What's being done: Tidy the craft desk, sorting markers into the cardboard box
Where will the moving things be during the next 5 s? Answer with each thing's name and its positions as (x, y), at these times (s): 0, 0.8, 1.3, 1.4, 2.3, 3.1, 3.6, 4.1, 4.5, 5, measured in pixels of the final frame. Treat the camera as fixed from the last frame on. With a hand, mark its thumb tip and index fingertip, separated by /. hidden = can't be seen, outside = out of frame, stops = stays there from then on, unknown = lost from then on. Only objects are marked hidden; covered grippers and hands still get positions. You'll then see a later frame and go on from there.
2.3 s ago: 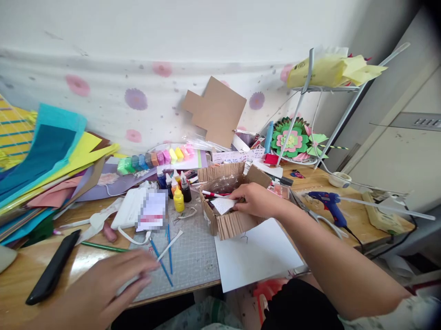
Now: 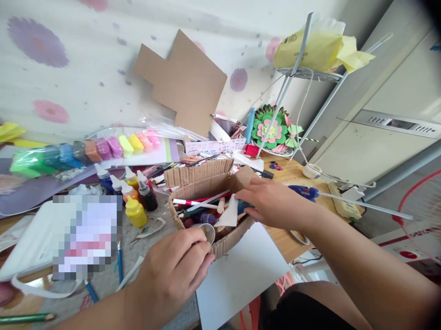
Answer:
open cardboard box: (210, 207) (211, 213) (211, 213) (211, 213) (213, 209) (213, 211) (215, 224) (211, 215) (220, 212) (219, 220)
blue paint bottle: (242, 206) (150, 248) (130, 229) stops
purple paint bottle: (207, 218) (207, 218) (207, 218) (207, 218) (207, 218) (210, 201) (148, 211) stops
yellow paint bottle: (135, 211) (135, 211) (135, 211) (135, 211) (135, 211) (135, 211) (135, 211) (135, 211) (135, 211) (124, 217)
small translucent cup: (205, 233) (199, 228) (195, 225) (194, 223) (233, 186) (225, 208) stops
left hand: (204, 250)/(210, 250) (125, 207)/(127, 218) (137, 212)/(131, 216) (134, 211)/(131, 213) (200, 261)/(200, 264) (204, 268)/(204, 267) (204, 270)/(199, 274) (201, 268)/(200, 268) (191, 280)/(193, 263) (110, 222)/(125, 211)
right hand: (247, 210)/(239, 206) (196, 264)/(201, 234) (210, 226)/(202, 225) (203, 229)/(200, 232) (236, 192)/(236, 195) (228, 185)/(224, 186) (146, 199)/(147, 202) (211, 199)/(198, 209) (200, 243)/(197, 248) (198, 240)/(191, 244)

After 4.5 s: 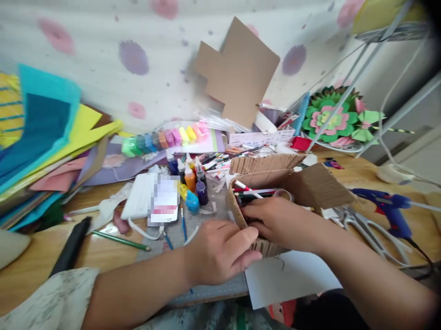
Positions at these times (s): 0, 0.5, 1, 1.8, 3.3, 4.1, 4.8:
open cardboard box: (279, 197) (279, 204) (279, 204) (279, 204) (279, 204) (277, 210) (281, 210)
blue paint bottle: (192, 202) (192, 202) (192, 202) (217, 241) (171, 244) stops
yellow paint bottle: (183, 192) (182, 191) (180, 196) (197, 198) stops
dark red lump: hidden hidden hidden hidden (248, 205) (285, 190) (251, 203)
white paper scrap: (282, 218) (282, 218) (282, 218) (282, 218) (282, 218) (282, 218) (271, 231)
left hand: (251, 250)/(250, 237) (174, 193)/(183, 187) (174, 198)/(174, 190) (220, 308)/(228, 301) (244, 242)/(250, 226) (237, 247)/(249, 244) (236, 248)/(250, 244)
right hand: (250, 224)/(247, 227) (248, 220)/(240, 223) (247, 219)/(239, 222) (247, 218)/(238, 221) (260, 206)/(241, 205) (290, 199)/(271, 183) (287, 223)/(279, 227)

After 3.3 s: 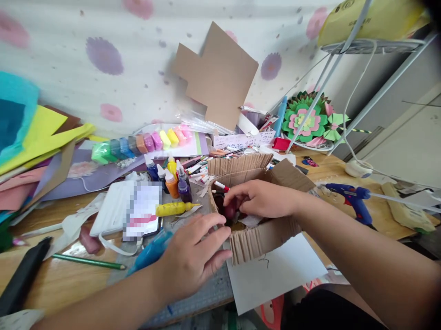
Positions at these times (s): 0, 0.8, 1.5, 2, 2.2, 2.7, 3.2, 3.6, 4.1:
dark red lump: (231, 210) (265, 195) (229, 210) stops
white paper scrap: (251, 221) (251, 221) (256, 231) (261, 215) (265, 217) (247, 200) hidden hidden hidden
clear multicolor paint palette: (243, 230) (243, 230) (243, 230) (243, 230) (243, 230) (243, 213) (239, 187) (236, 181) (195, 191)
peach paint bottle: hidden hidden hidden (258, 230) (258, 230) (258, 230) (258, 230) (258, 230) (242, 222)
left hand: (226, 250)/(233, 232) (220, 255)/(232, 252) (219, 257)/(233, 251) (220, 253)/(233, 248) (219, 252)/(233, 246) (223, 253)/(234, 242) (230, 206)/(217, 189) (215, 185)/(209, 181) (168, 203)/(165, 201)
right hand: (243, 210)/(224, 211) (270, 202)/(252, 187) (270, 225)/(262, 230) (277, 203)/(261, 203) (278, 215)/(270, 225) (259, 202)/(252, 205) (257, 185)/(257, 181) (254, 174)/(251, 164) (260, 216)/(259, 225)

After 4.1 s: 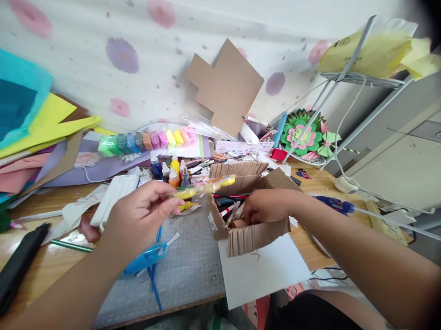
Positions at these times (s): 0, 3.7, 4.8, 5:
open cardboard box: (252, 209) (252, 209) (265, 216) (263, 214)
peach paint bottle: (239, 223) (190, 211) stops
bunch of markers and pencils: (231, 208) (231, 208) (250, 221) (247, 223)
left hand: (176, 198)/(173, 196) (151, 324)/(169, 314) (235, 261)/(249, 251) (233, 259)/(247, 250)
right hand: (256, 219)/(254, 227) (271, 240)/(271, 242) (276, 229)/(273, 232) (266, 230)/(265, 235)

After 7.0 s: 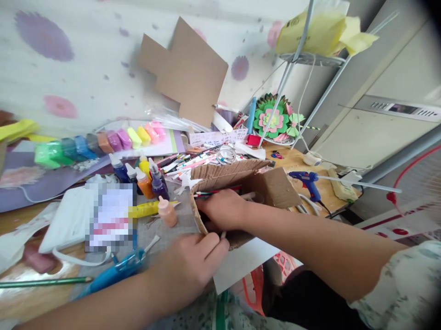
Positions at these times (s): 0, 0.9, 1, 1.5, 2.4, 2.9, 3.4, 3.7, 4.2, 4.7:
open cardboard box: (238, 200) (236, 198) (236, 197) (233, 199) (235, 204) (235, 204) (240, 209) (243, 206) (231, 202) (235, 208)
small translucent cup: (247, 187) (247, 187) (247, 187) (249, 208) hidden hidden hidden hidden hidden hidden
bunch of markers and pencils: (207, 193) (207, 193) (207, 193) (207, 193) (223, 208) (215, 209) (226, 206) (229, 207) (241, 183) (216, 206)
left hand: (217, 251)/(226, 244) (212, 239)/(222, 233) (212, 238)/(223, 233) (210, 243)/(223, 235) (215, 249)/(226, 240) (213, 252)/(226, 242) (214, 253)/(225, 244) (210, 244)/(220, 238) (208, 244)/(220, 238) (212, 252)/(221, 247)
right hand: (201, 225)/(197, 209) (259, 163)/(260, 158) (260, 160)/(262, 154) (261, 208)/(252, 206) (247, 218)/(227, 198) (231, 217)/(219, 201) (241, 226)/(226, 206) (237, 230)/(230, 210) (260, 197)/(251, 184) (235, 220)/(227, 207)

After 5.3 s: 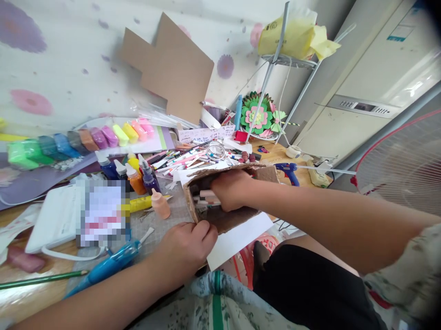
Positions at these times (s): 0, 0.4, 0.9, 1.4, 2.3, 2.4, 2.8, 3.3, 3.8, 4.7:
open cardboard box: (226, 199) (218, 172) (209, 150) (235, 158) (206, 165) (213, 163) (232, 158) (231, 155) (231, 151) (248, 176)
bunch of markers and pencils: (209, 198) (275, 199) (235, 191) (228, 194) stops
small white and green packet: (191, 183) (189, 177) (176, 153) (215, 153) (182, 204) (177, 212) stops
left hand: (203, 235)/(210, 234) (189, 208)/(199, 204) (175, 187)/(185, 182) (213, 189)/(215, 183) unknown
right hand: (224, 206)/(219, 194) (286, 212)/(276, 203) (230, 200)/(226, 179) (244, 171)/(243, 167) (222, 181)/(237, 155) unknown

